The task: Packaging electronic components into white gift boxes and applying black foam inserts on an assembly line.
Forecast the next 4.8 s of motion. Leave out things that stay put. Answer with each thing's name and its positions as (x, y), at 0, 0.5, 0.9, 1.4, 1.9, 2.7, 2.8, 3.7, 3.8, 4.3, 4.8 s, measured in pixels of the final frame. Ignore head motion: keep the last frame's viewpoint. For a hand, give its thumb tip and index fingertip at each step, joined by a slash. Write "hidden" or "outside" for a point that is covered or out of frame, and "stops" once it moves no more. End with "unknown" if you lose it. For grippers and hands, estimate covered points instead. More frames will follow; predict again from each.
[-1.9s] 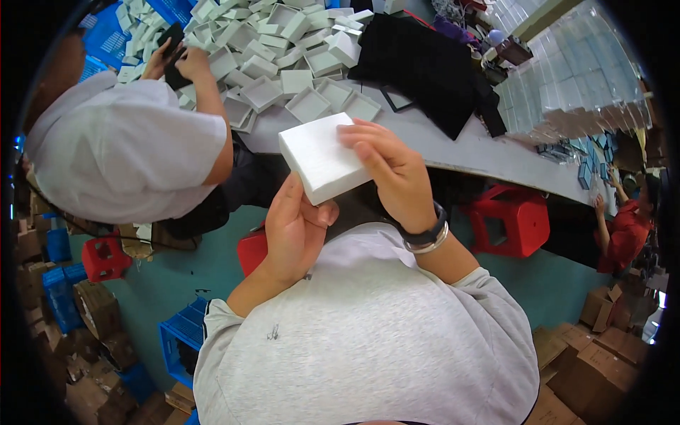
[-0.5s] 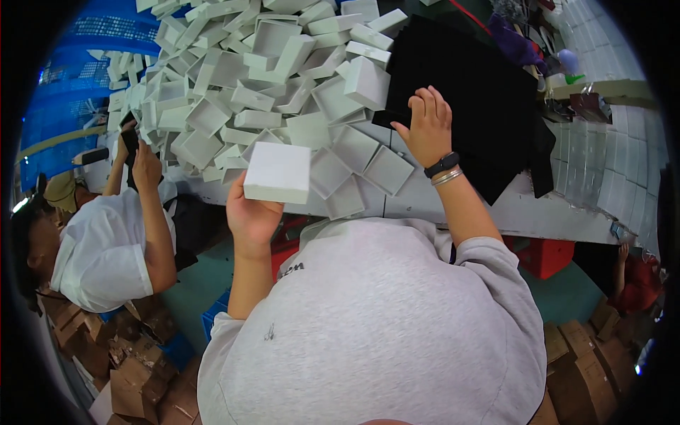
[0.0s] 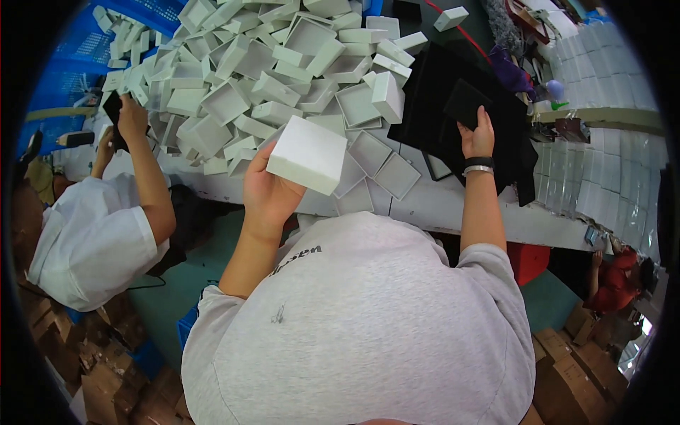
white gift box tray: (308, 154) (355, 170) (349, 192) (314, 171) (314, 181) (192, 181) (185, 184) (174, 171) stops
black foam insert: (466, 104) (364, 138) (364, 138) (323, 177) (315, 185) (192, 181) (184, 184) (174, 171) stops
white gift box tray: hidden hidden hidden hidden hidden hidden hidden (258, 166) (254, 169) (233, 163) (250, 158)
left hand: (269, 145)/(294, 131) (375, 208)/(372, 188) (336, 182)/(336, 161) (299, 163)/(313, 155) (319, 208)/(306, 166) (181, 187)/(192, 185) (178, 188)/(188, 187) (247, 167)/(246, 152) (240, 167)/(240, 152) (220, 163)/(228, 146) (234, 155)/(244, 139)
right hand: (478, 106)/(471, 103) (387, 150)/(377, 137) (390, 151)/(384, 136) (342, 209)/(323, 197) (346, 191)/(348, 158) (350, 156)/(354, 152) (363, 155)/(368, 151) (421, 134)/(448, 128) (427, 138)/(447, 132) (438, 131)/(451, 125) (444, 126)/(444, 128)

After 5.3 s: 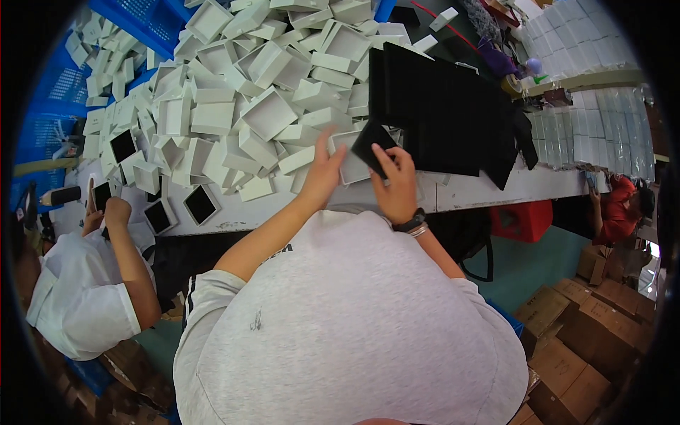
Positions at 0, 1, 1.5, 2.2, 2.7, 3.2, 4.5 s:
white gift box tray: (350, 157) (336, 193) (342, 192) (336, 192) (308, 190) (197, 204) hidden
black foam insert: (375, 148) (339, 193) (342, 192) (336, 193) (307, 190) (196, 204) hidden
large black foam sheet: (438, 112) (438, 112) (438, 112) (438, 112) (438, 112) (437, 109) (476, 99)
left hand: (342, 148)/(331, 131) (339, 197)/(327, 170) (331, 187)/(321, 166) (322, 182)/(322, 173) (291, 208)/(274, 168) (187, 204)/(170, 210) (259, 149)/(259, 144)
right hand: (380, 173)/(380, 147) (355, 185)/(355, 167) (351, 180)/(349, 163) (345, 184)/(350, 176) (347, 184)/(352, 173) (395, 134)/(404, 101) (419, 99)/(420, 92)

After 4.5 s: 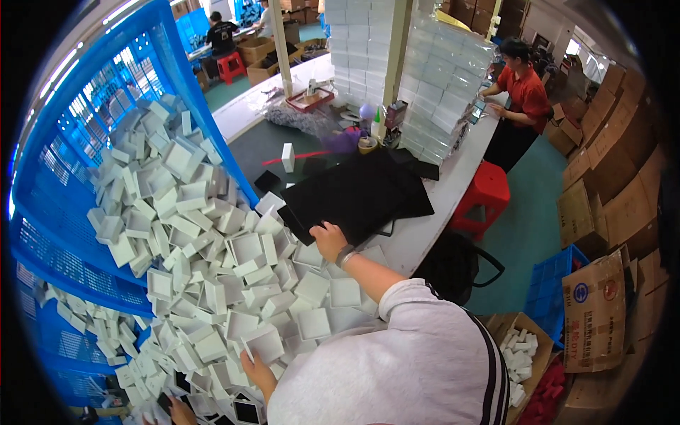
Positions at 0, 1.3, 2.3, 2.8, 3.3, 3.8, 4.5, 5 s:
white gift box tray: (263, 344) (279, 343) (282, 361) (280, 344) (286, 346) (284, 348) (287, 346) (272, 354)
black foam insert: hidden (294, 350) (296, 360) (295, 345) (289, 348) (293, 351) (287, 350) (270, 357)
black foam insert: hidden (283, 308) (298, 314) (300, 303) (310, 273) (301, 328) (305, 330) (323, 359)
left hand: (253, 350)/(251, 346) (287, 348)/(280, 335) (305, 358)/(285, 341) (304, 337)/(284, 333) (292, 344)/(280, 345) (284, 341)/(274, 334) (296, 345)/(277, 337) (273, 352)/(258, 347)
right hand: (318, 236)/(313, 232) (296, 330)/(287, 294) (302, 339)/(294, 329) (300, 317)/(294, 315) (305, 294)/(299, 294) (305, 333)/(288, 313) (311, 330)/(290, 314) (319, 355)/(296, 356)

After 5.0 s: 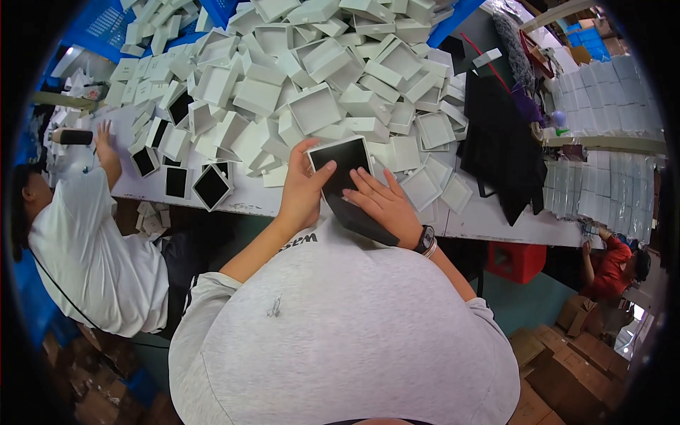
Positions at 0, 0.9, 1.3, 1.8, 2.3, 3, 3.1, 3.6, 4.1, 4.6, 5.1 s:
white gift box tray: (341, 167) (211, 172) (208, 178) stops
black foam insert: (340, 168) (210, 171) (207, 178) stops
white gift box tray: hidden (218, 137) (214, 119) (300, 144) (340, 131) (363, 167) (362, 167) (349, 179) (329, 183) (174, 144) (187, 147)
black foam insert: (367, 221) (567, 334) (574, 345) (571, 365) (447, 150) (365, 170) (362, 171) (348, 181) (329, 184) (172, 146) (188, 149)
left hand: (332, 163)/(319, 142) (205, 163)/(183, 158) (203, 127)/(196, 121) (277, 142)/(282, 133) (325, 140)/(317, 122) (356, 184)/(345, 156) (358, 190)/(349, 162) (342, 195)/(338, 175) (308, 177)/(315, 181) (169, 154)/(160, 166) (295, 146)/(285, 131)
right hand: (366, 212)/(349, 190) (492, 379)/(479, 403) (497, 387)/(490, 404) (505, 404)/(506, 415) (447, 189)/(415, 216) (388, 187)/(378, 161) (380, 183)/(374, 165) (373, 175)/(378, 158) (339, 202)/(350, 171) (461, 146)/(490, 134) (469, 120)/(480, 104)

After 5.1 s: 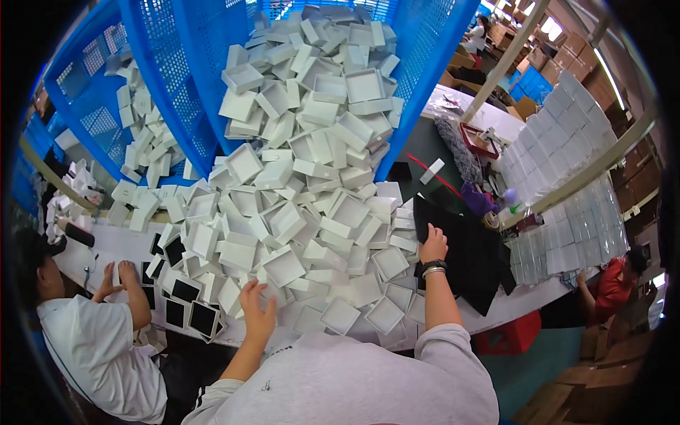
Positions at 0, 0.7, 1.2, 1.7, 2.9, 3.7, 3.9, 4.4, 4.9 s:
white gift box tray: hidden hidden (276, 287) (277, 292) (322, 313) (317, 321) (320, 319) (322, 326) (307, 322)
black foam insert: hidden (443, 246) (322, 348) (348, 327) (324, 331) (323, 328) (325, 323) (323, 330) (308, 323)
left hand: (272, 299)/(263, 287) (281, 292)/(265, 273) (288, 301)/(284, 277) (276, 295)/(265, 277) (329, 324)/(308, 296) (311, 325)/(301, 306) (318, 327)/(301, 307) (326, 338)/(304, 312) (307, 340)/(288, 301)
right hand: (422, 242)/(429, 224) (434, 246)/(443, 233) (338, 356)/(318, 335) (359, 313)/(358, 296) (331, 320)/(337, 301) (334, 325)/(336, 317) (330, 323)/(337, 310) (333, 321)/(337, 300) (332, 337)/(332, 312)

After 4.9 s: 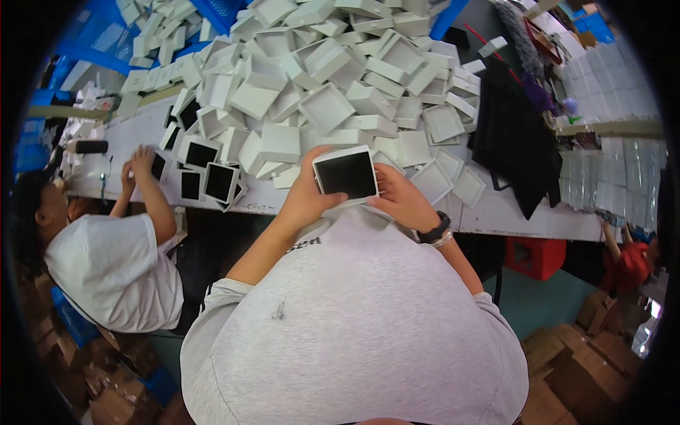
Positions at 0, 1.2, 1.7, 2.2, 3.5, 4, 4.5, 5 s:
white gift box tray: (345, 175) (211, 139) stops
black foam insert: (345, 176) (210, 140) stops
black foam strip: hidden hidden hidden hidden (423, 149) (356, 169) (353, 180) (339, 161)
black foam strip: hidden hidden hidden hidden (455, 144) (389, 158) (390, 165) (400, 184)
left hand: (343, 198)/(324, 146) (365, 173)/(354, 153) (451, 155)/(436, 147) (472, 133)/(461, 116) (451, 136)/(432, 114) (384, 147)/(364, 125) (369, 150)/(362, 141) (347, 149)/(341, 128)
right hand: (373, 196)/(376, 166) (495, 160)/(481, 166) (490, 149)/(482, 148) (517, 152)/(523, 146) (481, 149)/(476, 136) (524, 230)/(526, 209) (561, 419)/(593, 412) (408, 215)/(408, 177)

